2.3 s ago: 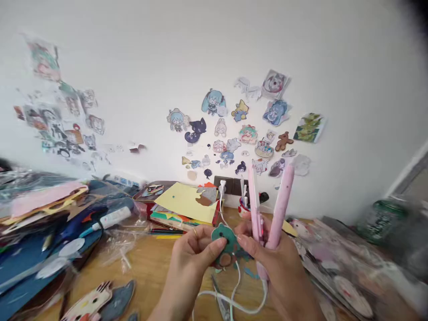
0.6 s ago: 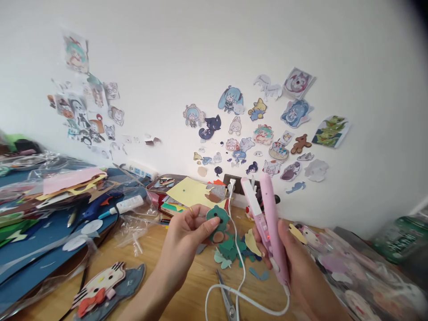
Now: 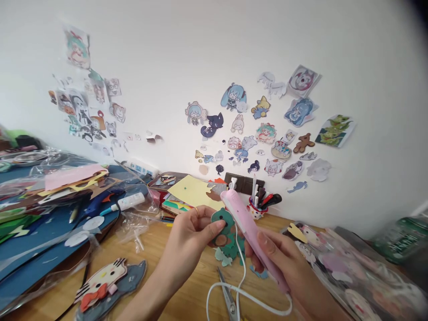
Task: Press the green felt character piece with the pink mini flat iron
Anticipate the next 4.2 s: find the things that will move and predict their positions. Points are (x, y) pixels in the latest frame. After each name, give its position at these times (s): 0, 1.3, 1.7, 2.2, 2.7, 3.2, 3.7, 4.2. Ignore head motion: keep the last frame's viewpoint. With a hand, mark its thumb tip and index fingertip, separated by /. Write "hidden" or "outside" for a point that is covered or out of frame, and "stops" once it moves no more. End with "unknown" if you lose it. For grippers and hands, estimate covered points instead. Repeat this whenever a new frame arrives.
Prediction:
pink mini flat iron: (251, 235) (250, 233) (250, 233) (251, 233) (248, 227) (280, 231) (259, 240) (255, 238)
right hand: (254, 229)/(249, 255) (251, 231)/(252, 249) (251, 231)/(251, 250) (252, 231)/(253, 252) (256, 233)/(247, 239) (288, 226)/(271, 251) (262, 237)/(258, 262) (257, 236)/(253, 259)

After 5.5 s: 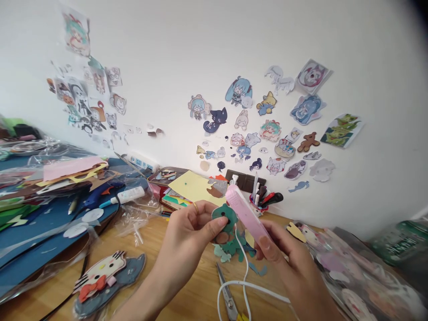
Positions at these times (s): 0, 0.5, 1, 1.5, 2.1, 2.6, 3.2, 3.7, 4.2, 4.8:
green felt character in clear plastic: (224, 221) (218, 214) (221, 212) (224, 215) (221, 219) (220, 219) (223, 221) (224, 221) (221, 219) (218, 208)
pink mini flat iron: (255, 227) (306, 226) (305, 226) (288, 226) (263, 236) (261, 236) (258, 235) (258, 235) (263, 233) (297, 231)
left hand: (229, 215)/(227, 218) (223, 213)/(221, 214) (221, 212)/(221, 212) (222, 216)/(223, 216) (226, 217)/(225, 220) (228, 216)/(226, 219) (230, 217)/(227, 221) (231, 218)/(228, 222) (225, 214)/(223, 216) (213, 212)/(221, 207)
right hand: (260, 232)/(251, 231) (318, 219)/(280, 214) (327, 221)/(281, 211) (297, 251)/(278, 211) (267, 239)/(254, 245) (264, 241)/(253, 249) (259, 240)/(250, 243) (258, 239)/(252, 245) (270, 228)/(256, 235) (309, 226)/(279, 229)

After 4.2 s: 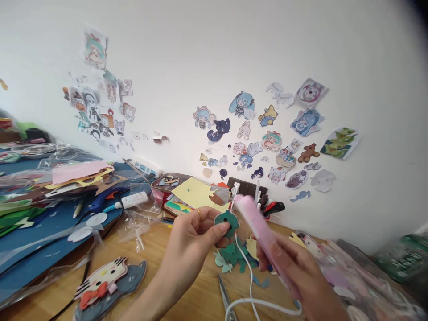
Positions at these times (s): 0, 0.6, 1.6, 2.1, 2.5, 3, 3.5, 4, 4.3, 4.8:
green felt character in clear plastic: (226, 226) (224, 216) (228, 233) (235, 250) (244, 263) (245, 249) (232, 237) (235, 239) stops
pink mini flat iron: (267, 243) (299, 241) (282, 241) (284, 244) (267, 234) (285, 239) (268, 257) (264, 254) (265, 253) (263, 248)
left hand: (230, 222)/(229, 224) (219, 220)/(227, 215) (233, 227)/(234, 226) (245, 245)/(233, 229) (258, 269)/(246, 244) (246, 238)/(241, 243) (233, 229)/(223, 233) (238, 230)/(227, 234) stops
right hand: (273, 237)/(259, 244) (311, 236)/(282, 238) (287, 232)/(268, 238) (259, 258)/(256, 245) (251, 259)/(249, 226) (277, 231)/(262, 226) (270, 239)/(258, 272) (262, 243)/(257, 271) (262, 243)/(257, 269) (263, 241)/(261, 266)

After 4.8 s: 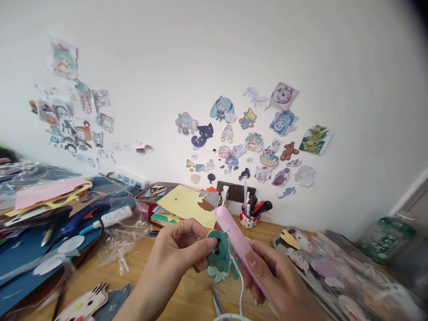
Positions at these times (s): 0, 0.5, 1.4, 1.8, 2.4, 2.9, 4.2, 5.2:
green felt character in clear plastic: (217, 246) (214, 244) (219, 260) (219, 260) (219, 260) (219, 259) (213, 244) (200, 227)
pink mini flat iron: (245, 253) (263, 248) (250, 262) (250, 262) (251, 261) (251, 262) (244, 235) hidden
left hand: (217, 239)/(209, 246) (211, 234)/(204, 244) (223, 250)/(213, 255) (223, 250)/(214, 257) (224, 250)/(214, 255) (224, 248)/(214, 256) (214, 233)/(208, 238) (197, 218)/(192, 225)
right hand: (244, 246)/(245, 273) (267, 236)/(248, 260) (248, 252)/(239, 275) (246, 255)/(242, 273) (245, 254)/(245, 274) (247, 252)/(244, 273) (252, 251)/(246, 225) unknown

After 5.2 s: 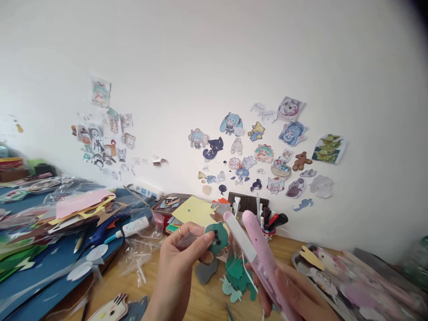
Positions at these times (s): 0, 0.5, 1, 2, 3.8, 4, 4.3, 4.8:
green felt character in clear plastic: (216, 240) (219, 243) (219, 243) (216, 238) hidden (241, 259) (238, 261) (245, 268)
pink mini flat iron: hidden hidden (255, 259) (282, 250) (304, 261) (316, 259) (300, 262) (300, 261)

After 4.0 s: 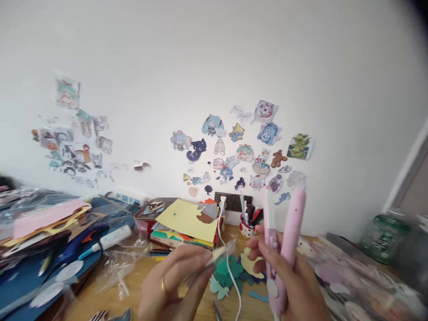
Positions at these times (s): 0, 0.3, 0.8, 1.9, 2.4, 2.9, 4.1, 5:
green felt character in clear plastic: (215, 257) (214, 259) (222, 264) (224, 285) (222, 286) (223, 285) (203, 251) (220, 277)
pink mini flat iron: (282, 247) (268, 251) (270, 251) (263, 253) (265, 248) (267, 246) (257, 261) (263, 256)
left hand: (209, 267)/(213, 262) (212, 250)/(205, 254) (219, 257)/(212, 262) (234, 275)/(232, 286) (233, 273)/(229, 283) (234, 278)/(232, 288) (203, 241)/(203, 243) (215, 254)/(213, 257)
right hand: (260, 240)/(257, 232) (244, 252)/(243, 241) (235, 257)/(240, 246) (235, 261)/(236, 247) (240, 253)/(237, 253) (245, 247)/(239, 244) (228, 279)/(230, 252) (230, 262)/(242, 244)

